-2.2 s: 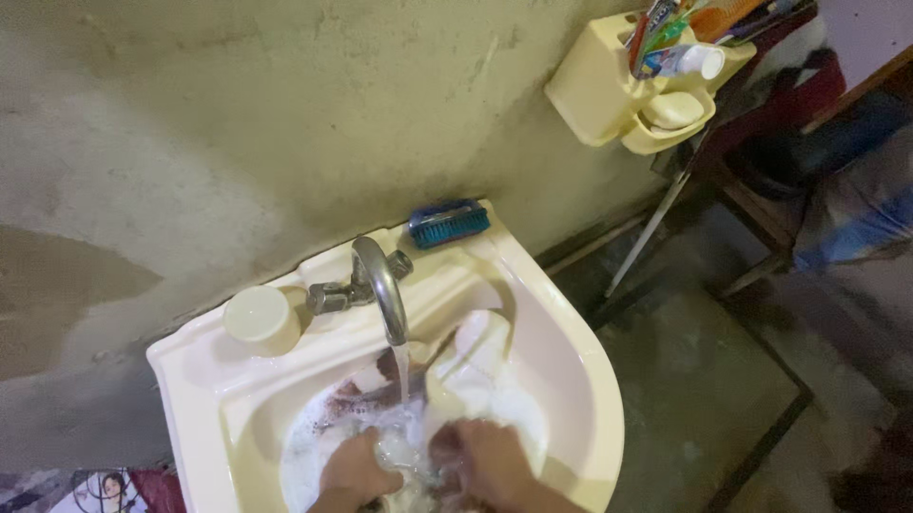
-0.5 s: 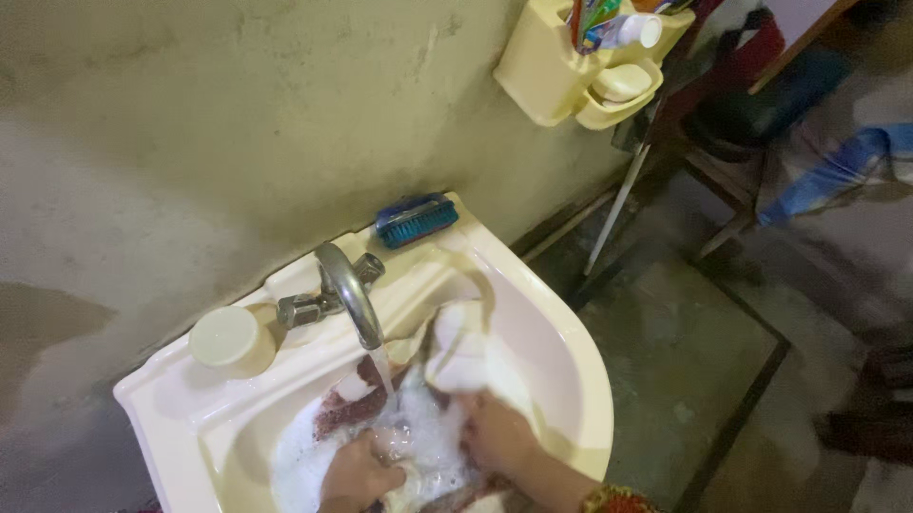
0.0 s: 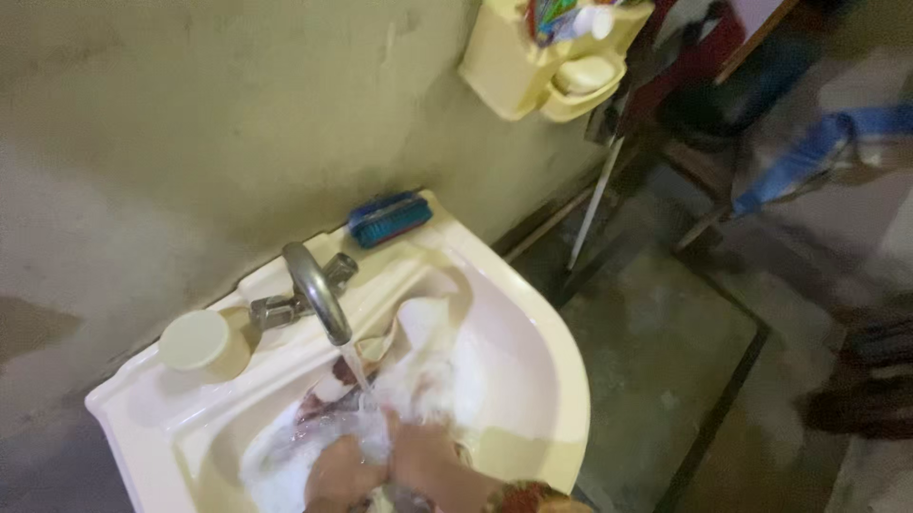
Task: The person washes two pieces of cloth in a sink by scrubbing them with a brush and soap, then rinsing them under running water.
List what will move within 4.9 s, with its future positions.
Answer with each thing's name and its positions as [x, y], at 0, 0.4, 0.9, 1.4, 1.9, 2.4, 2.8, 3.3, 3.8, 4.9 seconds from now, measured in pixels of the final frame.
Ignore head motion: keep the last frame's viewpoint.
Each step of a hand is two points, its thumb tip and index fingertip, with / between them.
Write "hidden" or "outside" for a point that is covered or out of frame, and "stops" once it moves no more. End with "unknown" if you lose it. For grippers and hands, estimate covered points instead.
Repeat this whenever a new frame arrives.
brown and white striped cloth: [385, 406] [403, 417] [375, 452] [378, 464] [387, 431] [377, 422] [390, 413] [386, 419] [365, 454] [373, 442]
left hand: [384, 472]/[362, 439] [346, 459]/[352, 430] [235, 435]/[229, 429] outside/[381, 491] [404, 506]/[377, 462] [398, 446]/[370, 408] [402, 432]/[368, 392] [394, 491]/[391, 456] [391, 466]/[388, 429] [342, 495]/[344, 428]
right hand: [394, 462]/[394, 412] [474, 439]/[462, 418] outside/[445, 499] [440, 430]/[461, 355] [411, 484]/[402, 444] [379, 407]/[388, 381] [378, 384]/[393, 357] [406, 499]/[404, 436] [447, 505]/[428, 388] [366, 487]/[378, 431]

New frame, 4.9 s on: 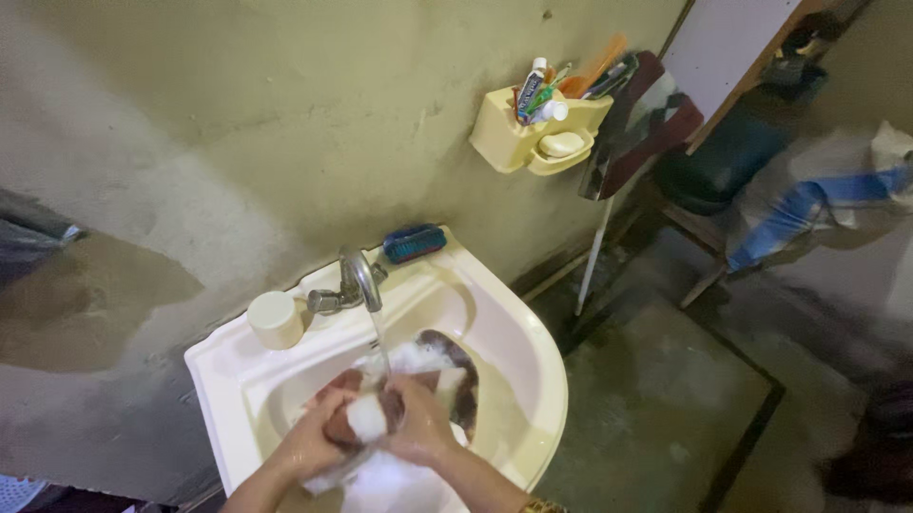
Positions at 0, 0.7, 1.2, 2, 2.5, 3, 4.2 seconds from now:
brown and white striped cloth: [388, 406] [406, 432] [368, 427] [388, 429] [400, 415] [395, 415] [401, 434]
left hand: [361, 448]/[366, 398] [372, 486]/[383, 451] [346, 492]/[357, 443] [401, 454]/[401, 420] [401, 431]/[396, 417] [406, 394]/[397, 391] [392, 468]/[387, 461]
right hand: [380, 436]/[392, 394] [432, 408]/[443, 366] [376, 426]/[379, 418] [397, 458]/[406, 443] [400, 410]/[405, 411] [397, 371]/[415, 390] [426, 374]/[434, 378]

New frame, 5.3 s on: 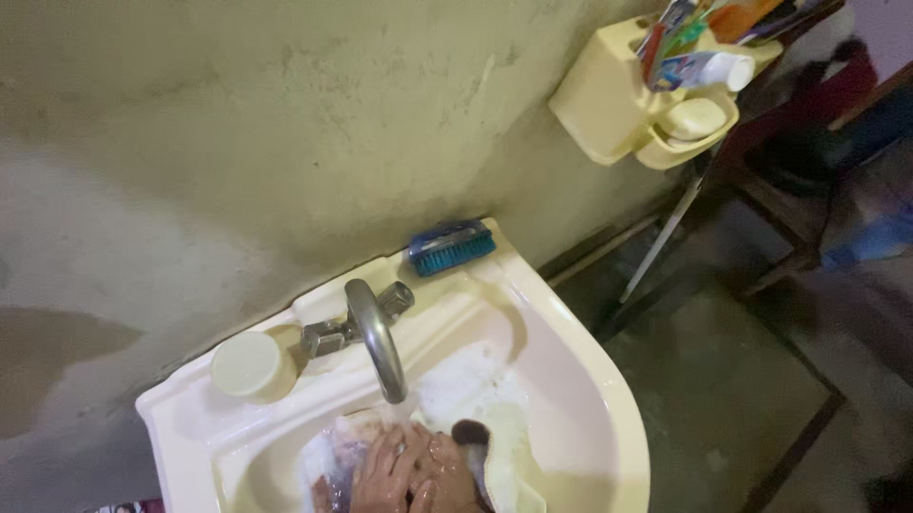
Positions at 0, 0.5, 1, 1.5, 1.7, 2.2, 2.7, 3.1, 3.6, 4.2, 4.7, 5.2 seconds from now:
brown and white striped cloth: [407, 463] [418, 451] [417, 454] [413, 452] [414, 453] [414, 465] [421, 507] outside [401, 494] [414, 483] outside [425, 506]
left hand: [430, 487]/[424, 436] [429, 467]/[412, 430] [433, 467]/[414, 423] [433, 466]/[412, 423] [433, 468]/[413, 425] [420, 440]/[411, 431] [398, 434]/[390, 417] [339, 494]/[306, 473] [441, 486]/[439, 433] [433, 451]/[416, 439] [411, 502]/[406, 453] outside
right hand: [404, 489]/[407, 471] [410, 451]/[408, 432] [418, 460]/[412, 438] [406, 450]/[402, 435] [410, 457]/[403, 436] [400, 465]/[397, 441] [398, 454]/[407, 445] [426, 512]/outside [413, 479]/[427, 443] [402, 424]/[414, 408] [411, 474]/[405, 446] outside/[482, 497]

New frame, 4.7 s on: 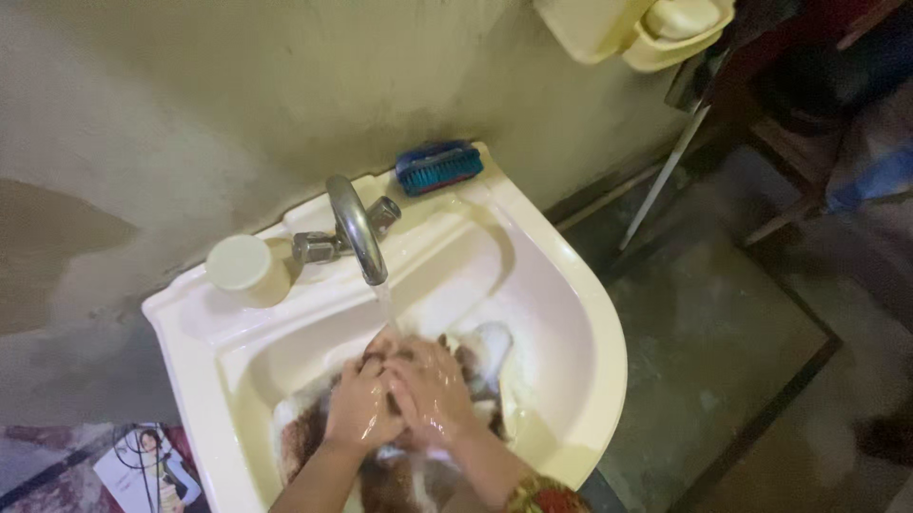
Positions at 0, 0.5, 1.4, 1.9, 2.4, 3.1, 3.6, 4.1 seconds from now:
brown and white striped cloth: [399, 427] [413, 417] [415, 405] [380, 420] [402, 392] [399, 385] [408, 393] [395, 430]
left hand: [401, 414]/[396, 374] [404, 441]/[382, 423] [373, 393]/[345, 403] [383, 500]/[368, 480] [449, 470]/[398, 383] [431, 403]/[402, 369] [433, 403]/[411, 344] outside/[350, 446]
right hand: [397, 383]/[393, 363] [468, 446]/[468, 412] [489, 330]/[487, 311] [347, 367]/[366, 351] [426, 394]/[422, 378] [420, 390]/[418, 375] [403, 342]/[417, 354] [417, 341]/[452, 369]

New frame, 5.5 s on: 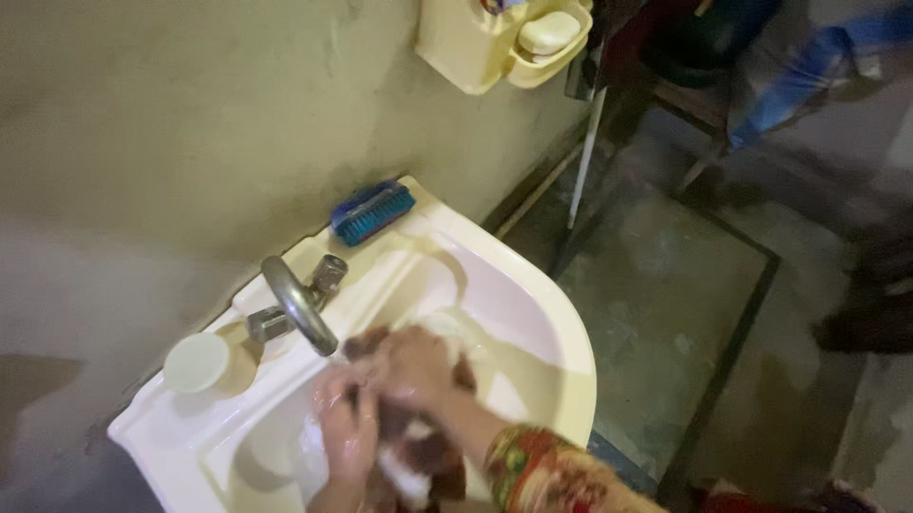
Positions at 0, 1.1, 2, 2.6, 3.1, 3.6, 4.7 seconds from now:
brown and white striped cloth: [399, 420] [402, 405] [398, 410] [395, 426] [392, 431] [396, 421] [438, 390]
left hand: [374, 391]/[364, 371] [403, 384]/[389, 360] [403, 369]/[387, 342] [394, 368]/[389, 361] [389, 425]/[370, 406] [304, 440]/[318, 425] [387, 322]/[375, 332]
right hand: [374, 375]/[391, 359] [401, 404]/[400, 378] [393, 365]/[382, 362] [397, 355]/[384, 351] [368, 393]/[374, 379] [411, 344]/[420, 363] [428, 445]/[409, 413]

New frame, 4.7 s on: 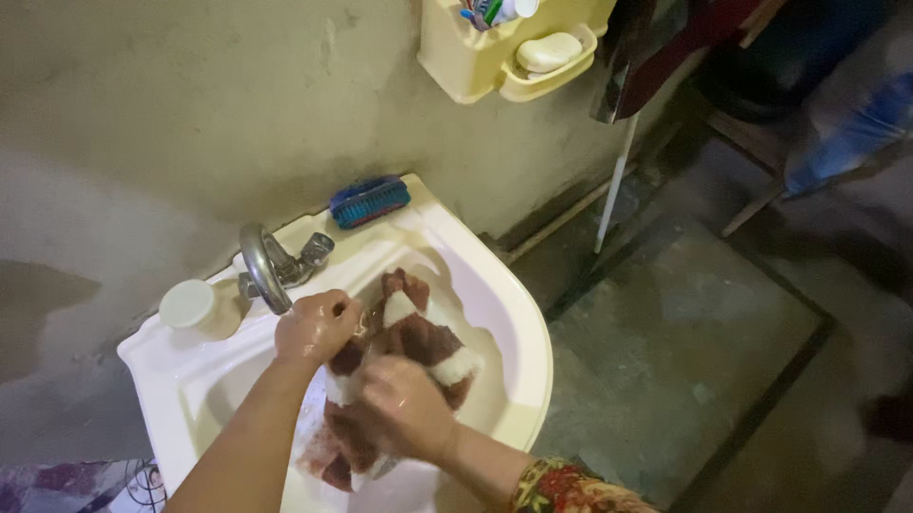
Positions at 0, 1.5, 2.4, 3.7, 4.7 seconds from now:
brown and white striped cloth: [388, 373] [379, 410] [353, 400] [378, 394] [375, 372]
left hand: [355, 303]/[347, 311] [307, 438]/[315, 408] [370, 335]/[377, 332] [383, 349]/[392, 341] [307, 331]/[342, 332]
right hand: [364, 420]/[352, 387] [377, 341]/[381, 368] [352, 402]/[366, 383] [361, 371]/[382, 372] [287, 415]/[281, 416]

